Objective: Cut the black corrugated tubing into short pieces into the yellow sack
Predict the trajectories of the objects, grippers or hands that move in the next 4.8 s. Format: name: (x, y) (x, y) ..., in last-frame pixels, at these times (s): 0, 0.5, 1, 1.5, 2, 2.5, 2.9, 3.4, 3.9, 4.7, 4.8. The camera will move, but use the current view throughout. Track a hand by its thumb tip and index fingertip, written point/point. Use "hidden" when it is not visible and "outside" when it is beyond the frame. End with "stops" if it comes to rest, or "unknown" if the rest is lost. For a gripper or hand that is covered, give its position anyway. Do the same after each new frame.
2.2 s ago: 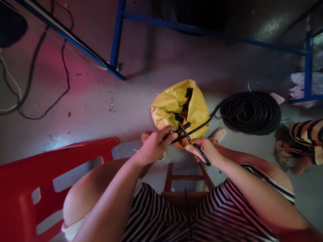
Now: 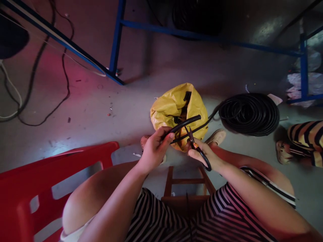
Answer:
black-handled scissors: (195, 145) (195, 145) (197, 141) (199, 141) (198, 140) (197, 139) (194, 143) (192, 147) (191, 147) stops
black corrugated tubing: (179, 126) (181, 129) (181, 130) (181, 129) (180, 129) (179, 129) (177, 130) (179, 138) (178, 138) stops
left hand: (174, 134)/(174, 134) (177, 135)/(176, 134) (176, 136)/(175, 136) (175, 136)/(175, 136) (175, 136)/(175, 136) (174, 137)/(174, 137) (175, 136)/(174, 136) (180, 140)/(183, 139) (179, 140)/(182, 140) (177, 139)/(179, 140) (177, 139)/(178, 140)
right hand: (188, 151)/(188, 150) (187, 148)/(192, 149) (191, 144)/(191, 147) (192, 143)/(192, 147) (192, 142)/(193, 146) (190, 143)/(195, 149) (185, 149)/(195, 154) (183, 150)/(188, 152) (181, 149)/(192, 156) stops

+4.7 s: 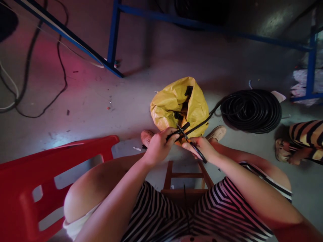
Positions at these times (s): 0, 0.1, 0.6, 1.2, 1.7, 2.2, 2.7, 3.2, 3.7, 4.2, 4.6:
black-handled scissors: (190, 142) (190, 142) (187, 142) (193, 129) (213, 117) (197, 135) (198, 134) (197, 133) (197, 133) (193, 138) (193, 141)
black corrugated tubing: (177, 132) (176, 132) (172, 133) (179, 138) (184, 121) (179, 120) (180, 122) (180, 122) (180, 123) (177, 124) (180, 133)
left hand: (178, 134)/(179, 135) (177, 134)/(178, 135) (174, 135)/(173, 138) (181, 143)/(180, 135) (178, 135)/(178, 139) (173, 132)/(172, 138) (175, 133)/(174, 137) (175, 133)/(174, 138) (176, 134)/(173, 141) (178, 129)/(177, 130) (181, 136)/(183, 136)
right hand: (180, 145)/(192, 152) (180, 145)/(190, 151) (177, 146)/(189, 149) (179, 143)/(187, 140) (202, 117)/(205, 126) (188, 141)/(195, 140) (187, 139)/(196, 140) (187, 138)/(194, 140) (187, 137)/(196, 141) (183, 144)/(196, 147) (182, 145)/(187, 145)

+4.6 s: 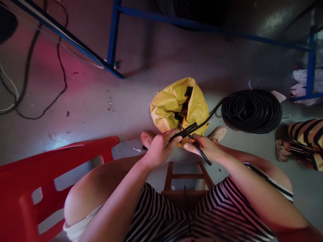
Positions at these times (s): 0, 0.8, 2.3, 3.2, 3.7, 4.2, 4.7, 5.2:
black-handled scissors: (193, 142) (191, 141) (212, 118) (213, 118) (212, 119) (217, 117) (231, 114) (245, 103)
black corrugated tubing: (180, 134) (176, 132) (194, 127) (195, 129) (195, 130) (195, 129) (195, 143) (187, 155)
yellow sack: (180, 109) (180, 109) (181, 111) (176, 113) (173, 111) stops
left hand: (181, 137)/(183, 137) (177, 135)/(176, 138) (167, 96)/(161, 92) (151, 102)/(151, 100) (175, 111)/(172, 105) (192, 128)/(191, 122) (193, 162)/(187, 163) unknown
right hand: (182, 146)/(187, 146) (179, 145)/(191, 149) (198, 126)/(203, 128) (199, 125)/(205, 127) (198, 128)/(203, 129) (202, 125)/(208, 126) (213, 125)/(216, 129) (223, 110)/(225, 117)

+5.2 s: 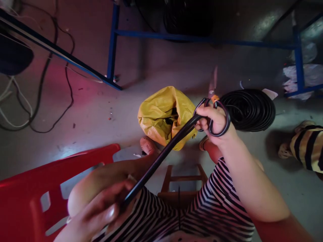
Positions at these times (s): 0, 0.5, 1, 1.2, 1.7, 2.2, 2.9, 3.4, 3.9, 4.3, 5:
black-handled scissors: (213, 102) (253, 94) (205, 106) (201, 108) (186, 118) (187, 117) (188, 135) (180, 139) (178, 139) stops
black corrugated tubing: (167, 151) (177, 139) (181, 132) (178, 129) (165, 133) (169, 133) (156, 122) (160, 125) stops
right hand: (195, 109)/(200, 116) (227, 97)/(232, 105) (187, 114)/(194, 118) (182, 115)/(191, 119) (168, 125)/(179, 125) (171, 123)/(180, 124) (176, 141)/(183, 142) (168, 145)/(175, 147) unknown

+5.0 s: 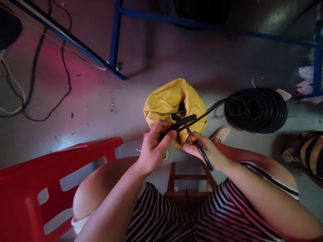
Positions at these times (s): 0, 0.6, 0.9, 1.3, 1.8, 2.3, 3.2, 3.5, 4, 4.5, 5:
black-handled scissors: (194, 140) (194, 138) (196, 139) (193, 139) (190, 139) (189, 140) (186, 138) (187, 138) (188, 131) (206, 122) (226, 108)
black corrugated tubing: (176, 125) (176, 124) (179, 127) (176, 129) (173, 129) (171, 128) (168, 129) (168, 129) (168, 132) (181, 135) (192, 123)
left hand: (175, 130)/(173, 130) (176, 131)/(175, 130) (176, 134)/(178, 130) (176, 135)/(178, 132) (172, 135)/(173, 132) (172, 134)/(169, 133) (172, 132)/(166, 133) (173, 132)/(167, 133) (169, 136)/(167, 136) (182, 146)/(182, 139) (177, 138)/(173, 142)
right hand: (181, 146)/(191, 147) (180, 145)/(190, 146) (182, 145)/(189, 145) (180, 144)/(189, 145) (178, 143)/(191, 148) (175, 143)/(191, 148) (174, 142)/(189, 146) (176, 142)/(190, 145) (178, 141)/(191, 139) (188, 131)/(194, 129) (214, 108)/(214, 113)

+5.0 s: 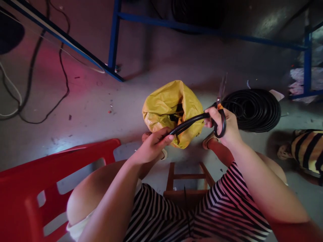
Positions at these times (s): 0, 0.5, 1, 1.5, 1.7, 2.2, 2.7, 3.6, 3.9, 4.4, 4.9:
black-handled scissors: (220, 108) (190, 137) (191, 134) (190, 135) (191, 133) (191, 134) (191, 134) (184, 135) stops
black corrugated tubing: (189, 122) (169, 112) (174, 123) (174, 123) (174, 123) (175, 123) (173, 124) (166, 127) (164, 129) (164, 131) (163, 132)
left hand: (175, 137)/(171, 142) (161, 124)/(160, 129) (167, 131)/(166, 134) (167, 132)/(166, 135) (167, 132)/(166, 134) (167, 132)/(166, 135) (167, 134)/(166, 138) (161, 135)/(160, 141) (159, 137)/(161, 141) stops
right hand: (209, 108)/(209, 113) (183, 144)/(185, 144) (182, 139)/(189, 142) (181, 138)/(188, 143) (182, 136)/(187, 141) (181, 137)/(188, 142) (181, 136)/(191, 142) (175, 140)/(187, 144) (174, 141)/(185, 145) (174, 143)/(185, 146) (174, 144)/(185, 146)

